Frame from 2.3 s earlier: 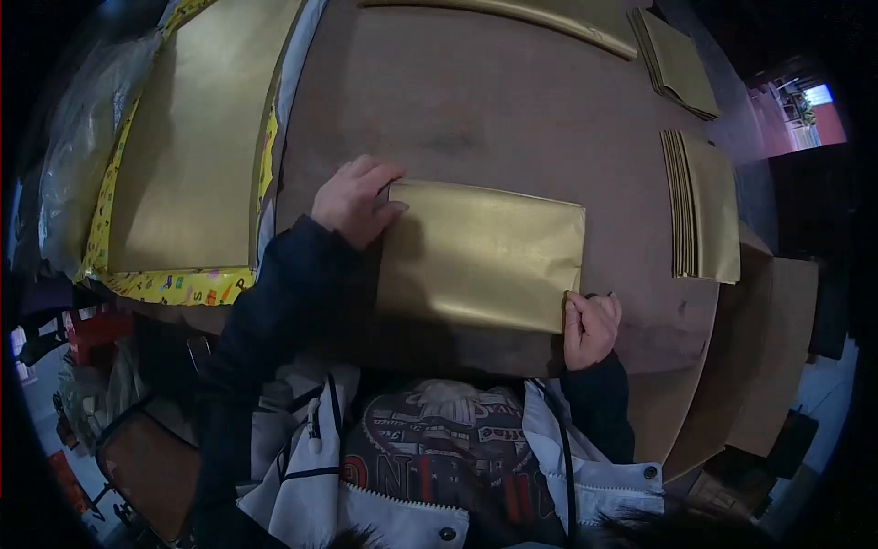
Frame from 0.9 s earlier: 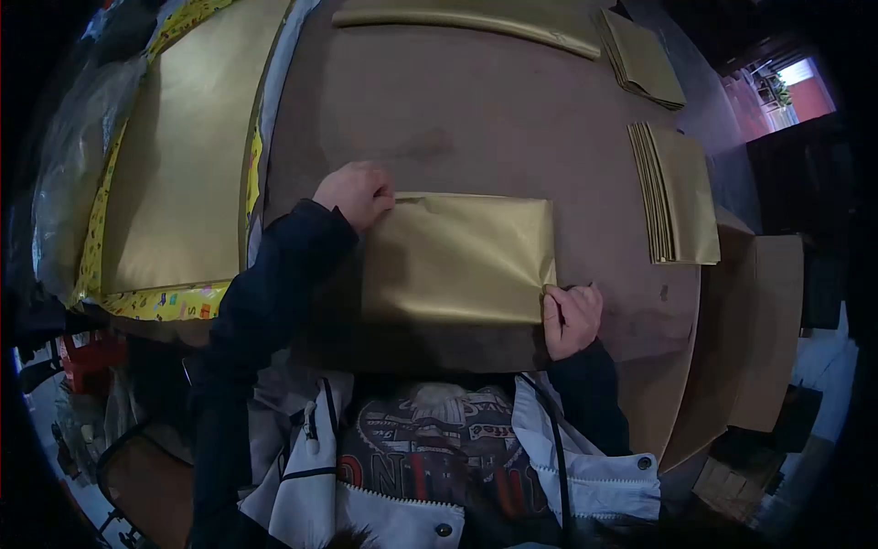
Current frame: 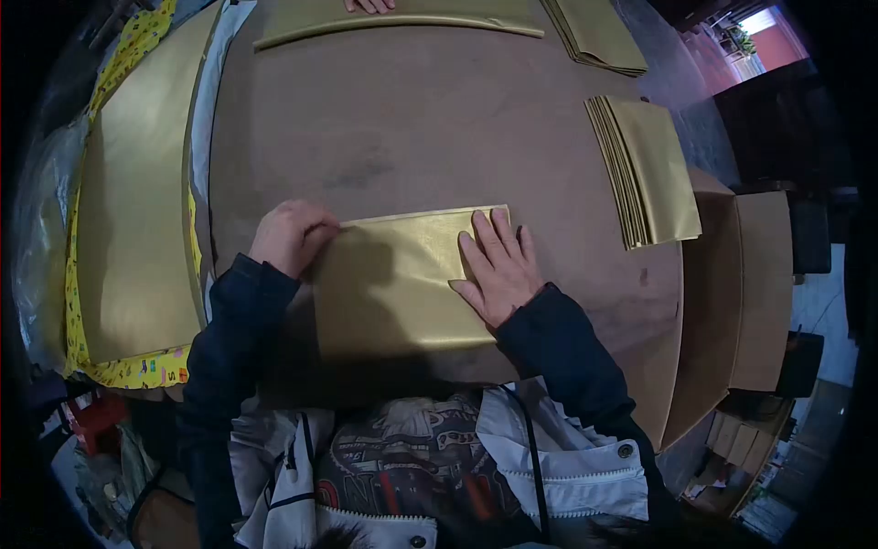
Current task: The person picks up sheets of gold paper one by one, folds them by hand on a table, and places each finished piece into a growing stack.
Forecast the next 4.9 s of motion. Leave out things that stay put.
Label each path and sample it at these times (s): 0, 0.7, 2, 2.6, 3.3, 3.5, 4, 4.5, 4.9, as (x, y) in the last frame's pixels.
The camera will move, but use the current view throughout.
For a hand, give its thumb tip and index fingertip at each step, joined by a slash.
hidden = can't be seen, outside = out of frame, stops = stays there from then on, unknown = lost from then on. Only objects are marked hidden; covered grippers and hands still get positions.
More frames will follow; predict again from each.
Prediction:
folded gold paper sheet: (409, 281) (400, 282) (442, 259) (417, 282) (404, 292) (412, 286) (419, 285) stops
left hand: (328, 228)/(329, 224) (316, 227)/(315, 221) (357, 285)/(348, 231) (373, 293)/(360, 241) (370, 384)/(351, 329) (380, 336)/(379, 291) (407, 264)/(406, 218) (405, 263)/(406, 218) (404, 264)/(395, 217)
right hand: (458, 284)/(468, 235) (462, 278)/(472, 229) (369, 306)/(357, 252) (471, 260)/(477, 205) unknown

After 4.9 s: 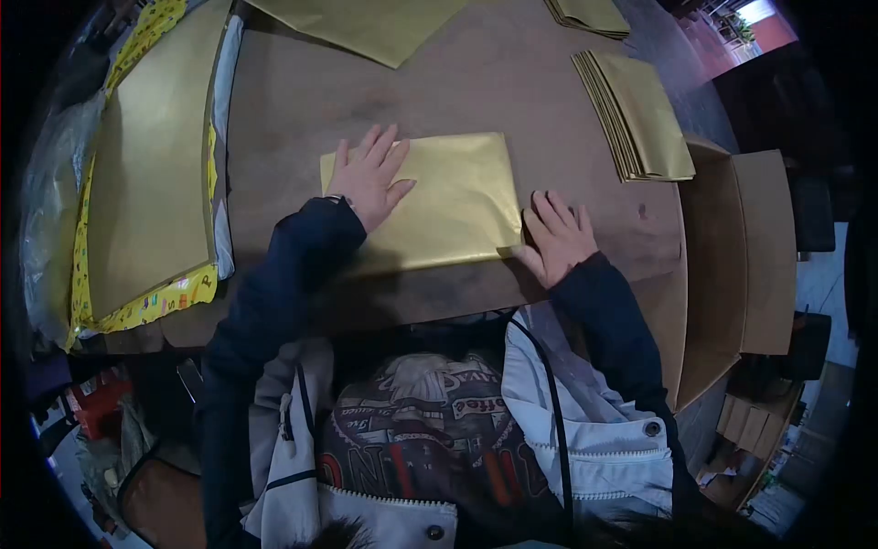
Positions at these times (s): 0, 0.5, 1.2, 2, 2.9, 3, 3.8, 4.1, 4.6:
folded gold paper sheet: (428, 203) (426, 206) (455, 214) (435, 288) (373, 191) (371, 193) (369, 192) (376, 190) (398, 190)
left hand: (409, 183)/(401, 143) (411, 184)/(399, 134) (387, 150)/(376, 134) (253, 255)/(369, 231) (259, 202)/(260, 199) (259, 203)/(258, 202) (247, 192)/(246, 192) (250, 191)/(239, 184) (277, 175)/(272, 178)
right hand: (515, 251)/(532, 208) (494, 150)/(503, 135) (564, 174)/(580, 178) (497, 389)/(508, 404) (424, 233)/(424, 185) (451, 215)/(458, 168) (500, 166)/(520, 149) (510, 158)/(526, 157) (512, 176)/(519, 152)

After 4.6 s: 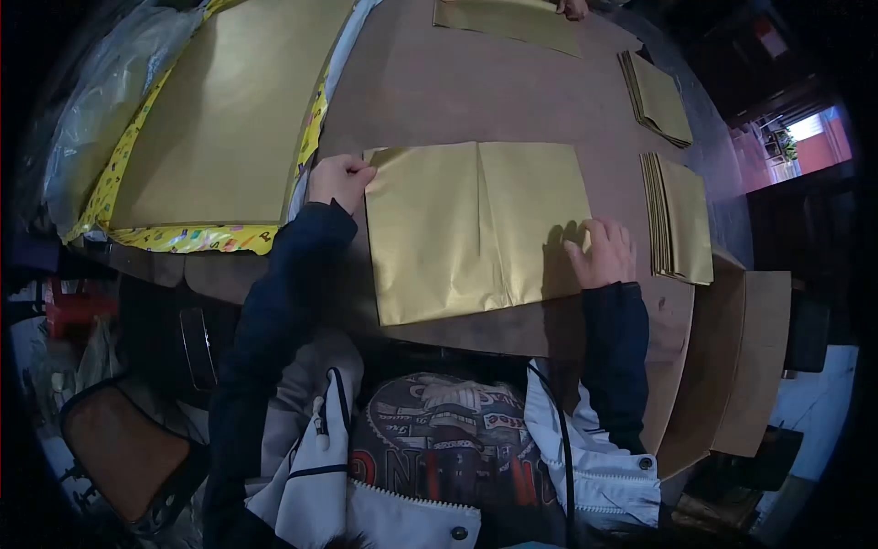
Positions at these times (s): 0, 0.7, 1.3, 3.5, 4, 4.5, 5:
folded gold paper sheet: (480, 226) (505, 219) hidden (498, 218) (499, 228) (500, 228) (479, 225)
left hand: (371, 170)/(363, 170) (374, 171)/(359, 162) (388, 198)/(383, 182) (426, 272)/(437, 228) (421, 277)/(441, 229) (419, 276)/(442, 227) (429, 280)/(438, 232)
right hand: (575, 245)/(586, 227) (419, 214)/(435, 171) unknown

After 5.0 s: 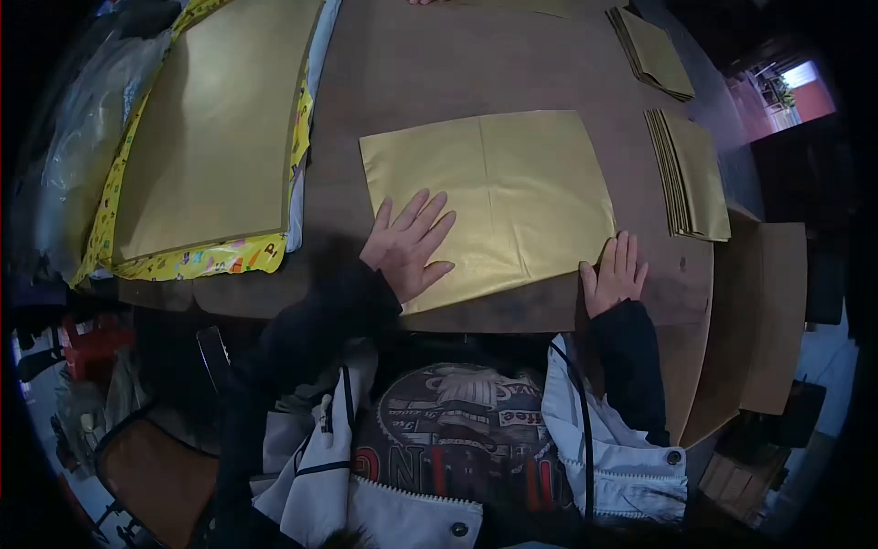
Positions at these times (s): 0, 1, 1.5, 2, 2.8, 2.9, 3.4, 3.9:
folded gold paper sheet: (490, 203) (496, 207) (508, 203) (517, 200) (613, 161) (617, 163) (604, 193) (513, 250)
right hand: (580, 266)/(609, 237) (559, 292)/(590, 246) (619, 259)/(635, 245) (618, 248)/(629, 251) (599, 222)/(612, 187) (599, 207)/(617, 179) (698, 207)/(704, 191) (587, 281)/(581, 266)

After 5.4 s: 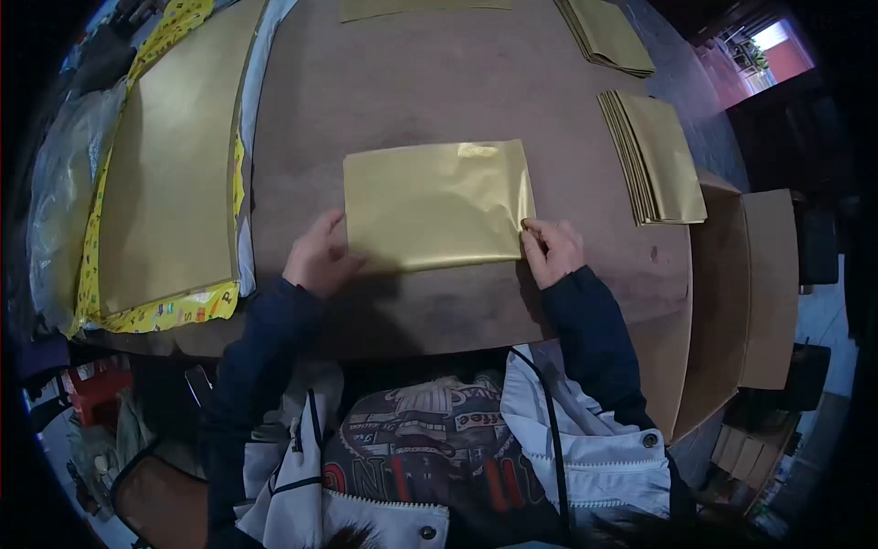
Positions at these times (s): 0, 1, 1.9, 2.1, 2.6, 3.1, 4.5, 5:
folded gold paper sheet: (436, 206) (442, 207) (422, 205) (432, 186) (426, 208) (409, 193) (438, 207) (445, 197)
left hand: (356, 254)/(346, 215) (379, 173)/(373, 149) (370, 174)/(367, 149) (427, 235)/(434, 198) (407, 282)/(409, 235) (481, 185)/(472, 154) (415, 264)/(410, 205) (467, 262)/(470, 215)
right hand: (528, 236)/(529, 225) (530, 235)/(531, 226) (463, 198)/(487, 153) (461, 197)/(487, 153) (462, 197)/(487, 153) (471, 191)/(486, 151) (486, 279)/(511, 222) (493, 275)/(509, 224)

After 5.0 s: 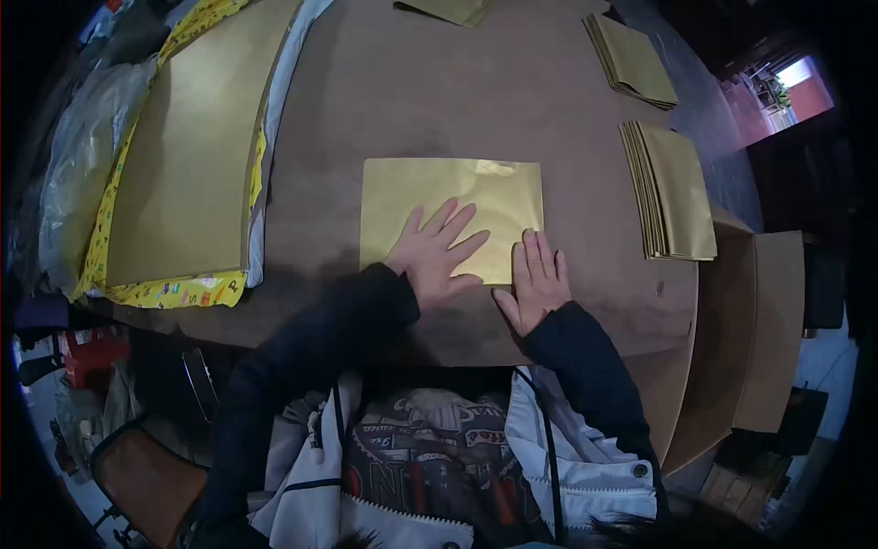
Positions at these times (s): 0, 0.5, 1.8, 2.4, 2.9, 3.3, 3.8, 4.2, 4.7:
folded gold paper sheet: (460, 213) (455, 206) (456, 212) (728, 164) (680, 193) (682, 193) (665, 161) stops
left hand: (475, 279)/(482, 233) (409, 278)/(415, 226) (403, 285)/(406, 226) (403, 277)/(403, 219) (404, 277)/(402, 221) (405, 277)/(402, 221) (406, 263)/(405, 211) (406, 258)/(404, 206) (204, 241)/(198, 233)
right hand: (499, 295)/(520, 245) (434, 271)/(453, 221) (530, 216)/(546, 222) (745, 227)/(736, 236) (702, 240)/(705, 242) (707, 244)/(715, 257) (694, 148)/(714, 139) (650, 135)/(676, 135) (670, 132)/(685, 116)

